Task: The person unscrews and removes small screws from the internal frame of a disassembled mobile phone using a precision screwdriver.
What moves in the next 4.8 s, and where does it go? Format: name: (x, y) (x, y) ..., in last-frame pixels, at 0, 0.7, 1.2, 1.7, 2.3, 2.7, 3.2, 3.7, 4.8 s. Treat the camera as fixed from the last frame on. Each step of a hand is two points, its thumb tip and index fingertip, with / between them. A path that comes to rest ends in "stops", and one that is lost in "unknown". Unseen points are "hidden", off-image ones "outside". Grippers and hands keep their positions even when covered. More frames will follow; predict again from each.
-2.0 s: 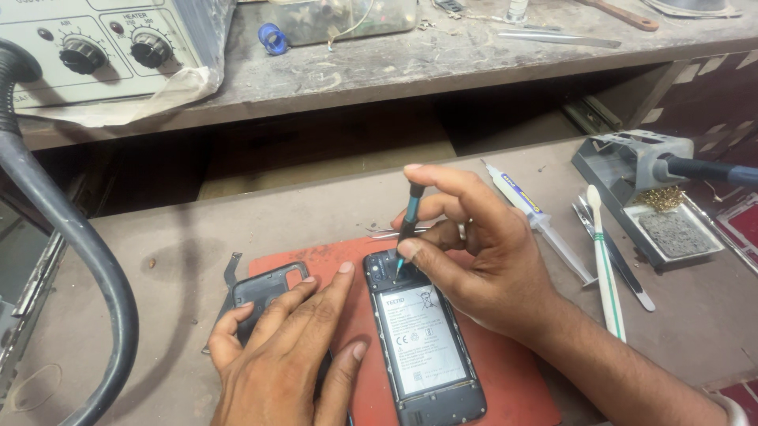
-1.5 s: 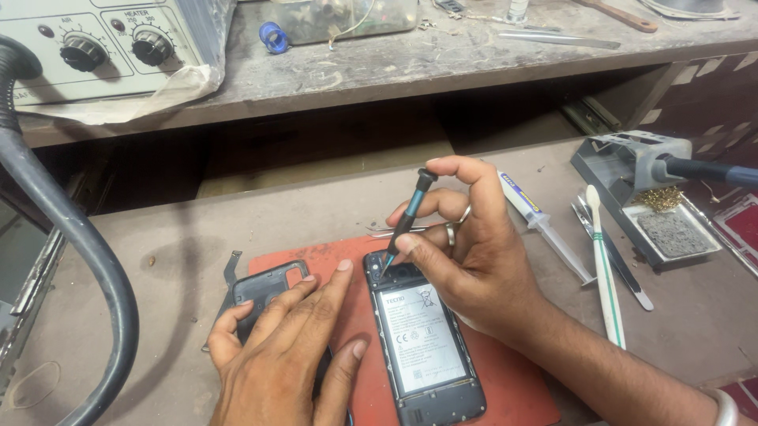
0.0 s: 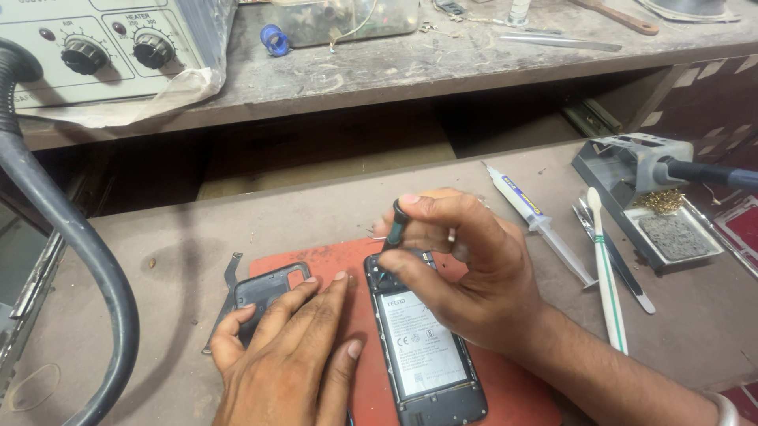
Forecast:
left hand: (345, 341)/(335, 284) (324, 325)/(329, 254) (346, 331)/(323, 250) (358, 334)/(338, 258) (354, 327)/(327, 250) (354, 327)/(317, 250) (352, 326)/(311, 251) (337, 324)/(308, 250) (344, 322)/(311, 250)
right hand: (390, 267)/(404, 208) (410, 253)/(422, 212) (418, 250)/(422, 214) (414, 251)/(422, 219) (416, 264)/(417, 229) (416, 259)/(417, 222) (414, 251)/(415, 217) (414, 255)/(420, 214) (411, 248)/(408, 215)

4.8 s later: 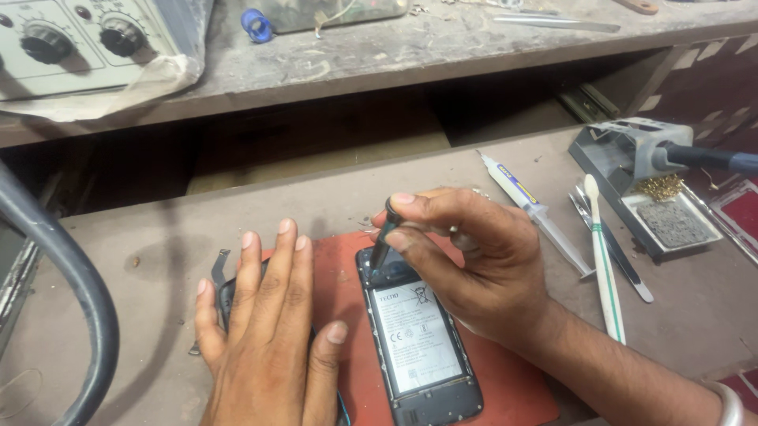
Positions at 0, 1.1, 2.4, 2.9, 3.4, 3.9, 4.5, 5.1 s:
right hand: (401, 241)/(396, 207) (393, 246)/(390, 208) (399, 244)/(398, 206) (395, 244)/(391, 209) (394, 247)/(393, 213) (394, 247)/(398, 198) (387, 250)/(399, 176) (387, 251)/(397, 177)

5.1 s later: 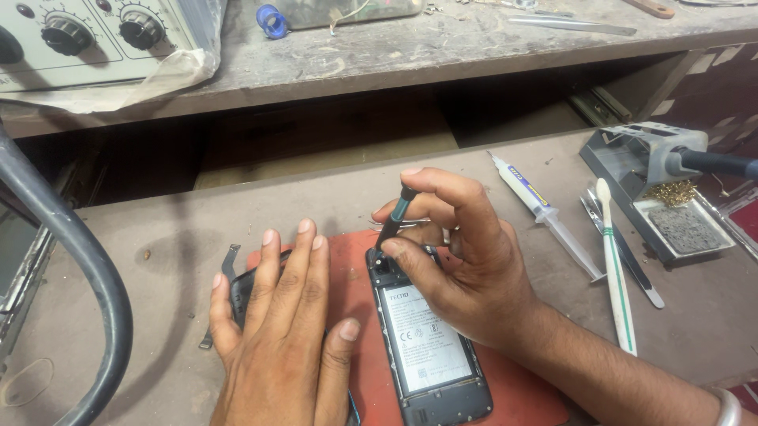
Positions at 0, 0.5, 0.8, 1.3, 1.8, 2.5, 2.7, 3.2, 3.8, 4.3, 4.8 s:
left hand: (346, 316)/(315, 245) (346, 317)/(315, 245) (347, 315)/(316, 245) (348, 316)/(316, 245) (348, 317)/(316, 244) (349, 317)/(320, 246) (349, 318)/(318, 246) (349, 319)/(321, 248) (352, 320)/(320, 246) (351, 319)/(320, 249) (349, 319)/(324, 260)
right hand: (398, 249)/(411, 176) (396, 244)/(407, 176) (401, 247)/(400, 189) (403, 248)/(395, 198) (400, 242)/(403, 199) (402, 240)/(399, 201) (402, 247)/(409, 199) (406, 249)/(400, 210) (409, 241)/(402, 198) (407, 245)/(400, 204) (413, 244)/(410, 204)

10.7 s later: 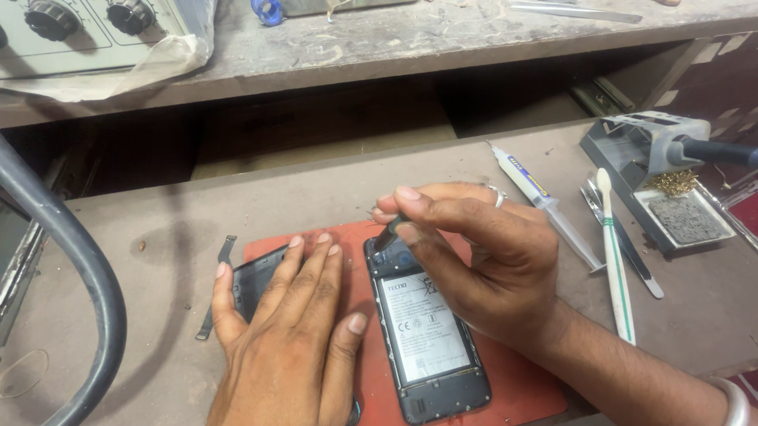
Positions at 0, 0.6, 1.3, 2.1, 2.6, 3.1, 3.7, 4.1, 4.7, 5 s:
black and teal precision screwdriver: (390, 230) (395, 229) (389, 229) (394, 231) (396, 229) (413, 198) (417, 194) (409, 199) (413, 195) (444, 174)
right hand: (407, 232)/(401, 200) (407, 227)/(407, 198) (414, 236)/(409, 208) (407, 234)/(408, 207) (400, 235)/(408, 203) (418, 219)/(440, 145) (420, 211)/(434, 138) (420, 216)/(426, 154) (416, 221)/(426, 145) (440, 194)/(462, 114)

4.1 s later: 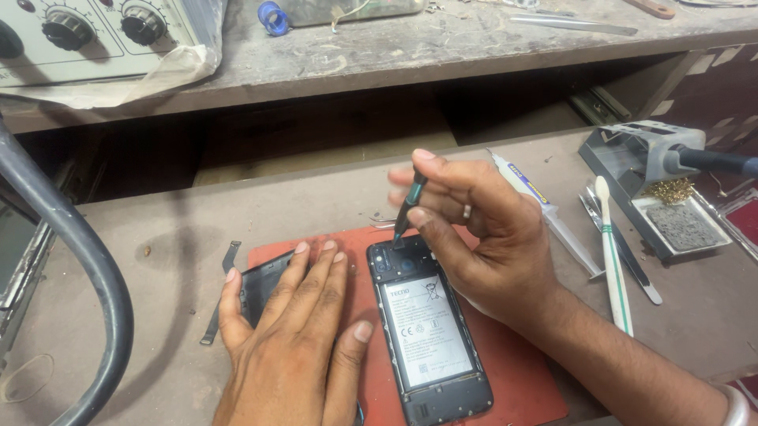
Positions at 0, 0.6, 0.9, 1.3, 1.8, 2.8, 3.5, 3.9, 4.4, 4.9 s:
black and teal precision screwdriver: (409, 204) (412, 200) (443, 179) (441, 188) (432, 194) (454, 176) (448, 179) (442, 186) (447, 188) (447, 192)
right hand: (420, 221)/(425, 160) (416, 225)/(425, 150) (439, 198)/(461, 120) (443, 204)/(457, 127) (446, 203)/(445, 142) (456, 197)/(474, 115) (450, 197)/(465, 121) (440, 202)/(453, 130) (446, 195)/(458, 137) (441, 192)/(450, 139)

